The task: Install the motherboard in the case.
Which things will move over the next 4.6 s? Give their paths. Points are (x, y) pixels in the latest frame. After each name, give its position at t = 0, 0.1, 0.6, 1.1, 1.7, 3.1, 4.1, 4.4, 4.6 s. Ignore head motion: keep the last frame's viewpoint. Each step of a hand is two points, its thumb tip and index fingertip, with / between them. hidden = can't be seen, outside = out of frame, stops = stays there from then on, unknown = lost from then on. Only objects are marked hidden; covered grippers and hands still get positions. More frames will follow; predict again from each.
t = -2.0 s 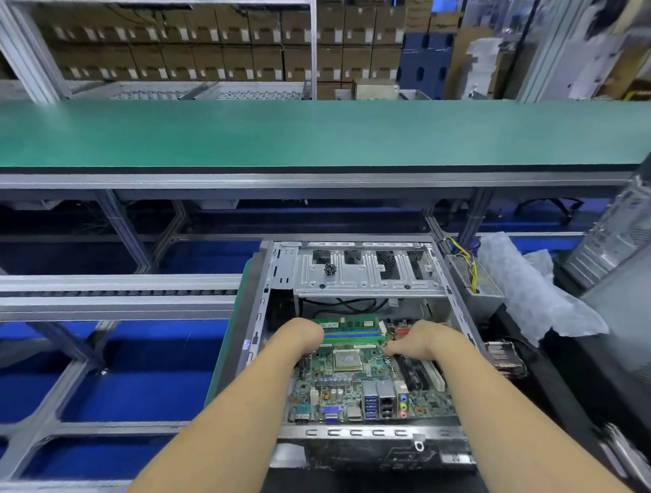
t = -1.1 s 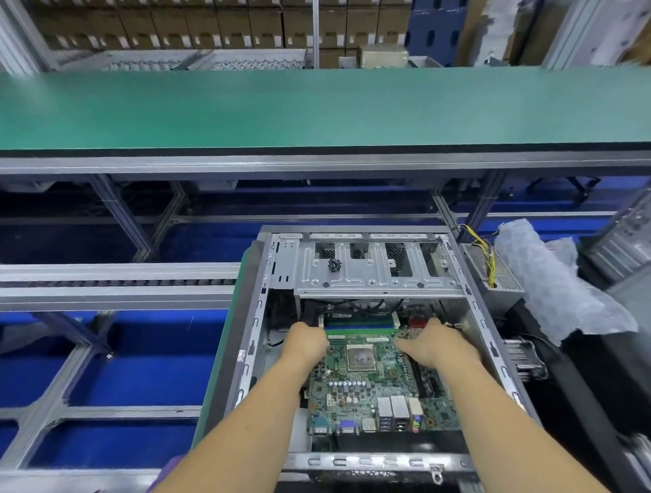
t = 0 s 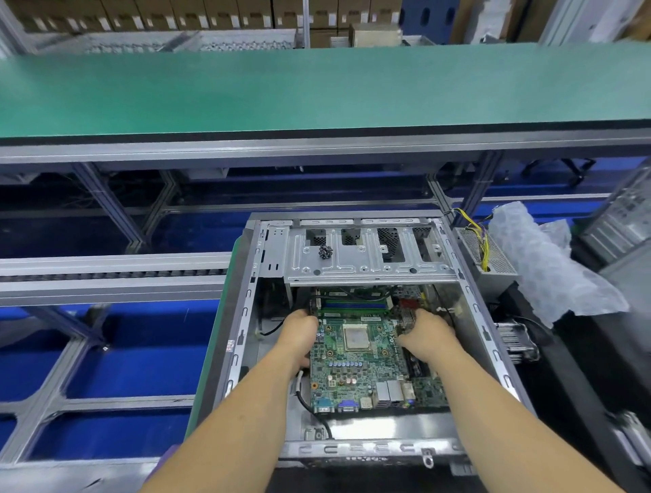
black cable with white label: (304, 404) (304, 404) (304, 404) (310, 387) (315, 420) (277, 442) (271, 431) (270, 443) (273, 440)
left hand: (314, 325)/(309, 312) (315, 325)/(308, 313) (314, 335)/(306, 331) (316, 366)/(317, 367) (336, 357)/(343, 347) (312, 335)/(306, 337) stops
right hand: (395, 336)/(416, 321) (395, 338)/(413, 321) (395, 342)/(411, 319) (405, 335)/(407, 318) (347, 364)/(351, 361) (346, 382)/(348, 388) (357, 363)/(352, 364) (353, 391)/(345, 392) (353, 396)/(348, 393)

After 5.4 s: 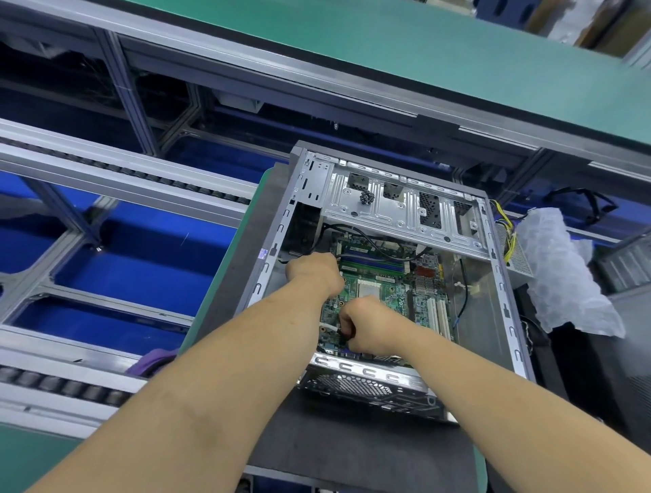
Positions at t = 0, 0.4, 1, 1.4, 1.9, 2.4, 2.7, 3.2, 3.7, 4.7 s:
left hand: (328, 279)/(323, 281) (330, 278)/(323, 280) (329, 277)/(324, 278) (329, 278)/(325, 279) (360, 298)/(349, 304) (352, 301)/(351, 308) (355, 286)/(347, 291) (344, 266)/(332, 269) (340, 273)/(331, 274) (341, 275)/(333, 272)
right hand: (354, 342)/(354, 337) (352, 338)/(349, 335) (343, 332)/(348, 333) (344, 330)/(361, 342) (365, 317)/(363, 319) (348, 308)/(359, 316) (355, 307)/(366, 318) (353, 333)/(357, 334) (347, 340)/(357, 341) (351, 326)/(347, 325)

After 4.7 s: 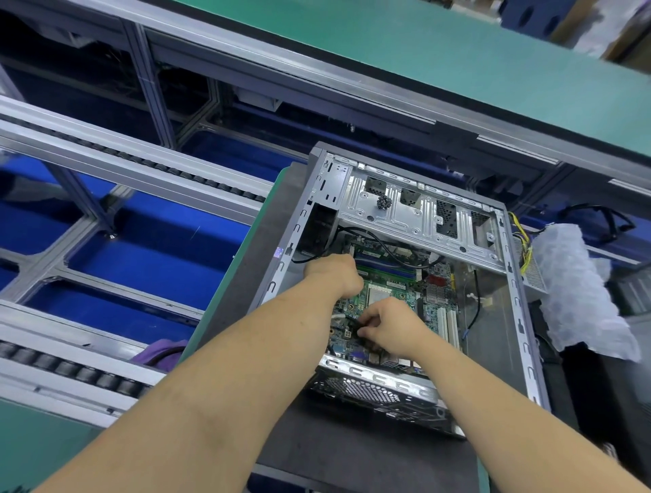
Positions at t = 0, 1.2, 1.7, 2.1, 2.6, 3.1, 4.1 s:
black cable with white label: (337, 317) (327, 322) (335, 322) (347, 326) (366, 325) (384, 334) (372, 356)
left hand: (353, 279)/(345, 276) (346, 310)/(345, 309) (346, 302)/(344, 308) (354, 304)/(354, 308) (361, 329)/(354, 333) (379, 344)/(374, 356) (346, 288)/(343, 298)
right hand: (360, 331)/(356, 329) (382, 314)/(384, 312) (361, 310)/(373, 338) (353, 312)/(362, 326) (382, 300)/(376, 303) (375, 309)/(374, 304) (364, 327)/(371, 334)

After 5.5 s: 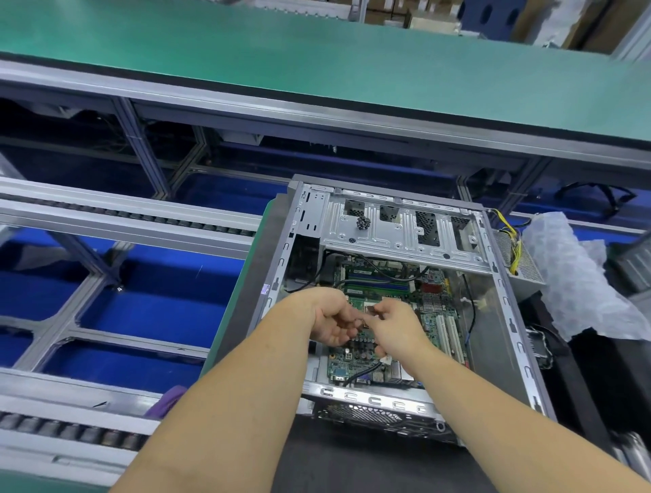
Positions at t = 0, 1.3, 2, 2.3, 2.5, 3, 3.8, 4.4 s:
black cable with white label: (376, 366) (378, 364) (380, 366) (381, 366) (381, 368) (380, 380) (376, 383) (379, 386)
left hand: (350, 325)/(364, 327) (355, 324)/(351, 326) (357, 322)/(358, 327) (355, 324)/(355, 330) (352, 326)/(353, 331) (330, 299)/(328, 303) (333, 302)/(331, 307) (335, 301)/(329, 309)
right hand: (367, 316)/(370, 312) (371, 329)/(368, 327) (365, 328)/(364, 323) (367, 328)/(363, 327) (365, 330)/(364, 332) (360, 352)/(358, 354) (355, 360)/(360, 362) (359, 359)/(357, 357)

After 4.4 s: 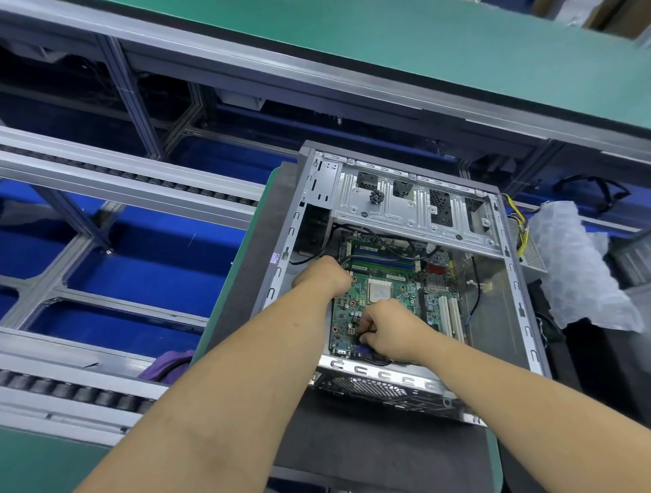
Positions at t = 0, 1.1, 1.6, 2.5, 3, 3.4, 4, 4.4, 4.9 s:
black cable with white label: (380, 361) (378, 362) (378, 361) (377, 362) (377, 363) (378, 363) (388, 349) (376, 335) (327, 318)
left hand: (341, 275)/(334, 283) (340, 278)/(334, 281) (335, 286)/(329, 286) (327, 289)/(327, 289) (327, 287)/(328, 290) (328, 290)/(330, 291) (349, 270)/(343, 272) (398, 316)/(386, 323) (354, 308)/(359, 315)
right hand: (362, 334)/(360, 332) (365, 336)/(370, 338) (365, 337)/(369, 338) (364, 334)/(367, 336) (363, 335)/(366, 337) (365, 335)/(366, 338) (370, 312)/(372, 319) (391, 307)/(378, 300) (383, 313)/(372, 300)

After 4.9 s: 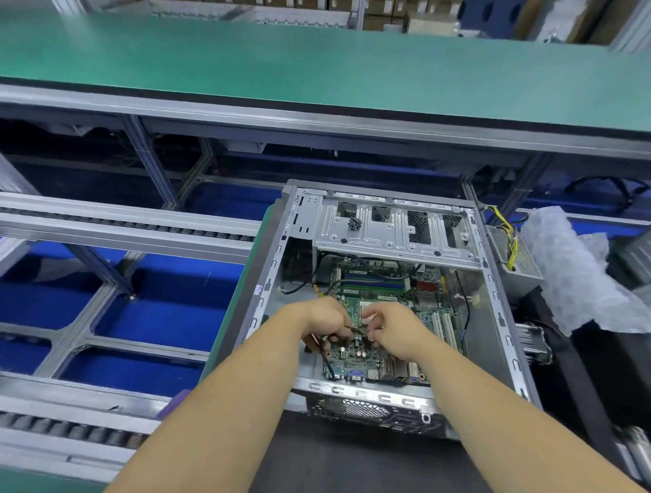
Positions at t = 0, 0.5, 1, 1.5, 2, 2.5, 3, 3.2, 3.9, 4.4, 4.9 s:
left hand: (345, 331)/(349, 339) (346, 332)/(351, 342) (335, 311)/(329, 316) (332, 304)/(328, 313) (329, 306)/(324, 310) (333, 308)/(332, 316) stops
right hand: (373, 335)/(362, 323) (364, 348)/(359, 349) (356, 363)/(361, 362) (355, 365)/(358, 369) (353, 364)/(361, 363) (355, 362)/(364, 363) (353, 363)/(361, 365) stops

